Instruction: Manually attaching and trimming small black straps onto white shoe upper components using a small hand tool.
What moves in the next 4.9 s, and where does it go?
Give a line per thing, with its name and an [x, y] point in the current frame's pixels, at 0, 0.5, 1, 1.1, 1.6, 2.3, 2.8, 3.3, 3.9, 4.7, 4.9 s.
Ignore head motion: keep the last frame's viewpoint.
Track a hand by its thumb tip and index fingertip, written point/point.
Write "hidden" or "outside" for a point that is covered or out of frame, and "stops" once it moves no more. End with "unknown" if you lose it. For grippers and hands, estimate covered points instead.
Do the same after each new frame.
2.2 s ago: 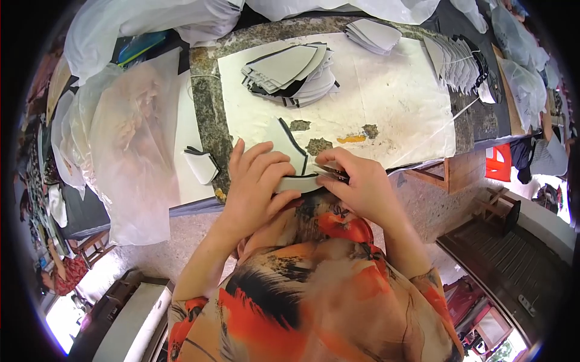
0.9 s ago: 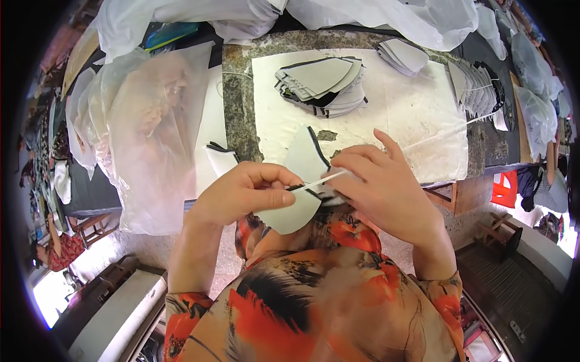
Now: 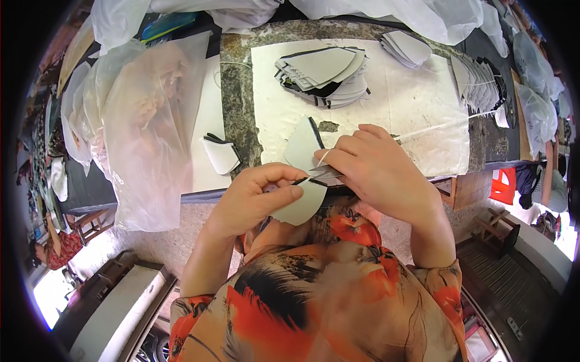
white shoe upper piece with black trim: [299, 205] [298, 201] [307, 198] [309, 196] [320, 195] [322, 196] [325, 197] [265, 182] [219, 157] [237, 108] [237, 108]
small metal thread snips: [327, 172] [336, 171] [330, 170] [332, 168] [341, 168] [333, 169] [353, 159] [355, 153] [350, 163] [336, 184] [355, 166]
long thin white tape strip: [426, 130] [428, 130] [430, 133] [433, 133] [436, 129] [435, 136] [432, 135] [428, 146] stops
left hand: [299, 191]/[305, 182] [296, 184]/[303, 175] [303, 184]/[308, 174] [306, 181]/[311, 169] [318, 178]/[321, 167] [324, 176]/[329, 164] [326, 182]/[326, 164] [250, 173]/[250, 168] [213, 165]/[205, 152] [314, 160]/[311, 158] [313, 164]/[309, 162]
right hand: [342, 171]/[329, 160] [344, 169]/[326, 150] [342, 174]/[322, 156] [343, 172]/[325, 155] [349, 176]/[337, 152] [338, 178]/[339, 164] [336, 173]/[343, 164] [337, 163]/[338, 166] [331, 168]/[331, 170] [322, 190]/[316, 183] [334, 166]/[332, 158]

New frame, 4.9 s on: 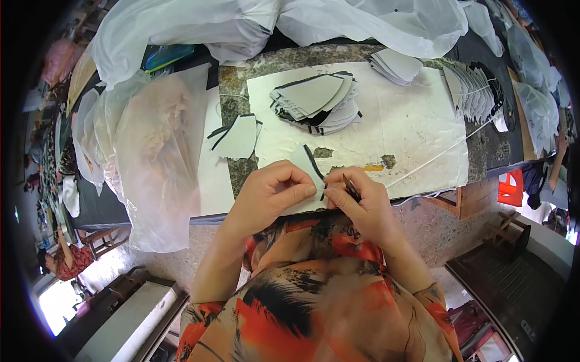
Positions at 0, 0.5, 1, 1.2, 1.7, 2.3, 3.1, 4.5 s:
white shoe upper piece with black trim: [304, 176] [309, 189] [294, 192] [294, 188] [292, 187] [294, 190] [305, 197] [316, 196]
small metal thread snips: [351, 188] [331, 225] [317, 184] [314, 179] [308, 181] [310, 180] [322, 176] [350, 188]
long thin white tape strip: [424, 164] [417, 177] [417, 172] [418, 172] [417, 172] [417, 172] [423, 172] [434, 166]
left hand: [310, 189]/[307, 186] [304, 215]/[305, 191] [307, 212]/[306, 193] [306, 212]/[304, 195] [305, 212]/[304, 197] [304, 209]/[302, 191] [306, 208]/[302, 180] [300, 209]/[317, 187]
right hand: [331, 189]/[329, 181] [308, 229]/[309, 222] [306, 187]/[311, 183] [307, 184]/[311, 179] [303, 184]/[310, 179] [304, 184]/[313, 178] [319, 182]/[328, 179] [340, 187]/[348, 186]

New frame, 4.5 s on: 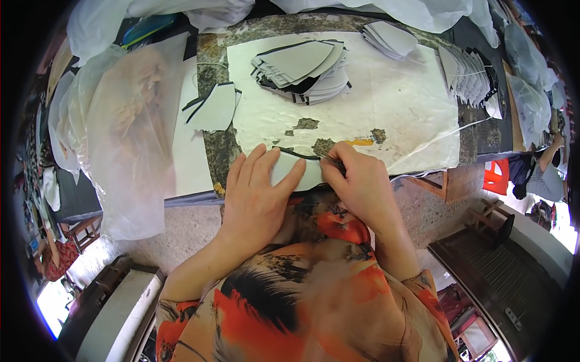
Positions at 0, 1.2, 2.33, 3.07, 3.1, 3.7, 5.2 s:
white shoe upper piece with black trim: [299, 172] [298, 175] [297, 192] [289, 193] [288, 193] [292, 190] [318, 185]
small metal thread snips: [336, 164] [336, 164] [322, 167] [312, 169] [312, 169] [313, 162] [332, 161]
long thin white tape strip: [426, 145] [430, 142] [424, 143] [414, 122] [414, 120] [419, 120] [424, 123]
left hand: [281, 186]/[301, 162] [284, 190]/[283, 154] [298, 187]/[290, 175] [286, 183]/[288, 180] [286, 183]/[288, 179] [287, 179]/[288, 171] [311, 166]/[312, 160]
right hand: [325, 163]/[334, 162] [323, 168]/[333, 157] [314, 178]/[314, 169] [323, 168]/[302, 149] [320, 165]/[300, 147] [327, 163]/[306, 145] [345, 172]/[312, 130]

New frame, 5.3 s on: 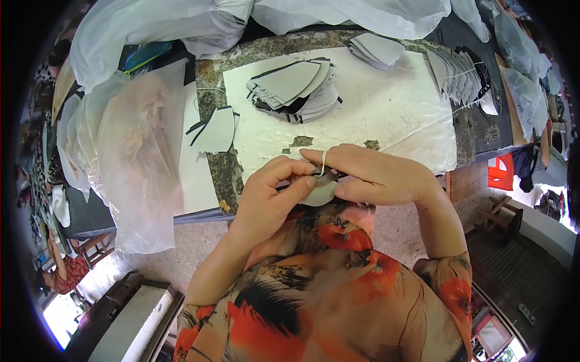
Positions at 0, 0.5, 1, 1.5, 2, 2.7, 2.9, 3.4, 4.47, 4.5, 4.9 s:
white shoe upper piece with black trim: [319, 193] [316, 196] [318, 189] [316, 201] [310, 192] [315, 193] [317, 189] [257, 162] [214, 130] stops
white shoe upper piece with black trim: [287, 81] [287, 81] [287, 81] [287, 81] [287, 81] [287, 81] [287, 81] [287, 81] [302, 83] [301, 83] [294, 88]
small metal thread snips: [330, 176] [322, 179] [324, 162] [343, 155] [317, 169] [317, 175] [329, 158] [355, 155] [356, 89] [355, 89] [354, 81]
long thin white tape strip: [414, 131] [411, 121] [413, 124] [413, 132] [408, 121] [408, 120] [408, 117] [417, 127] stops
left hand: [311, 181]/[312, 174] [309, 184]/[312, 176] [309, 181]/[310, 173] [309, 191]/[312, 183] [302, 182]/[304, 172] [307, 185]/[311, 174] [306, 185]/[309, 175] [247, 163]/[249, 151] [291, 100]/[282, 75] stops
right hand: [339, 189]/[306, 150] [326, 189]/[310, 158] [327, 177]/[318, 164] [324, 164]/[323, 164] [322, 177]/[316, 157] [315, 189]/[319, 167] [325, 174]/[329, 160] [337, 162]/[336, 157] [327, 90]/[328, 72] [326, 91]/[327, 73] [323, 85]/[325, 80]

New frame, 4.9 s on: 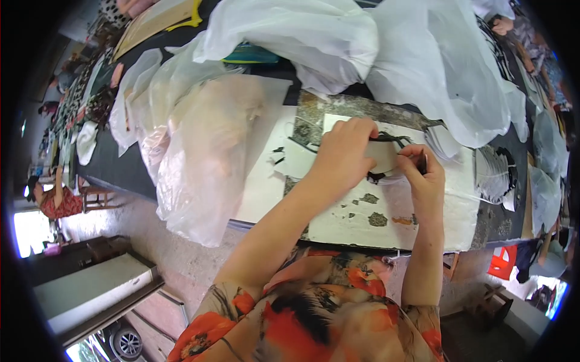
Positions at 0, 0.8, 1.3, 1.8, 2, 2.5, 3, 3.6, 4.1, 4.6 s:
white shoe upper piece with black trim: [382, 155] [371, 197] [373, 208] [373, 207] [367, 205] [339, 221] [336, 222] [336, 224] [343, 224] [347, 227]
small metal thread snips: [421, 163] [409, 164] [392, 237] [395, 215] [399, 216] [363, 218] [353, 208] [351, 207] [360, 209] [358, 208]
long thin white tape strip: [462, 194] [462, 194] [462, 194] [456, 216] [455, 217] [440, 226] stops
left hand: [371, 163]/[371, 137] [349, 193]/[349, 179] [371, 197]/[369, 197] [360, 212]/[356, 207] [342, 222]/[347, 206] [340, 254]/[343, 230] [339, 255]/[345, 232] [331, 249]/[343, 230] [333, 249]/[344, 230] [342, 244]/[338, 210]
right hand: [399, 158]/[400, 154] [401, 160]/[390, 156] [382, 237]/[369, 226] [381, 215]/[376, 209] [379, 215]/[377, 215] [345, 219]/[348, 221] [343, 210]/[350, 212] [342, 211]/[351, 211] [355, 210]/[363, 207] [357, 210]/[362, 206]

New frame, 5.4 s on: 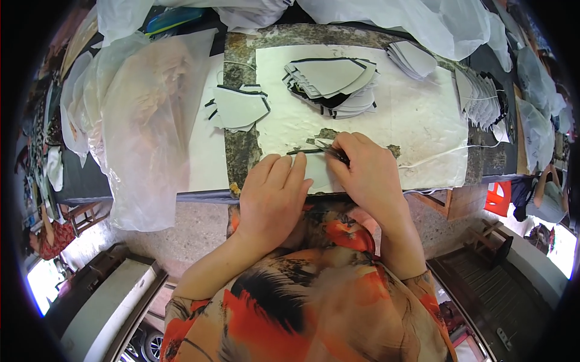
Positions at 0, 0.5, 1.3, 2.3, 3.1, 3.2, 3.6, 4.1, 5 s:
white shoe upper piece with black trim: [314, 172] [321, 171] [327, 172] [326, 165] [307, 181] [310, 183] [306, 194] [290, 202] [304, 195]
small metal thread snips: [335, 152] [342, 145] [347, 138] [353, 137] [342, 165] [342, 167] [336, 175] [342, 192] [334, 170]
long thin white tape strip: [433, 157] [438, 153] [442, 151] [442, 151] [432, 149] [433, 149] [430, 148] [436, 143] [442, 150]
left hand: [307, 181]/[304, 156] [306, 183]/[314, 158] [295, 187]/[319, 156] [310, 184]/[305, 147] [308, 189]/[287, 146] [300, 183]/[290, 172] [302, 189]/[295, 179] [297, 190]/[305, 183] [309, 180]/[315, 171]
right hand: [332, 156]/[341, 149] [337, 149]/[346, 144] [343, 146]/[352, 136] [343, 142]/[353, 128] [327, 176]/[333, 164] [328, 180]/[332, 168] [319, 189]/[322, 179] [347, 187]/[335, 176] [341, 180]/[336, 166]

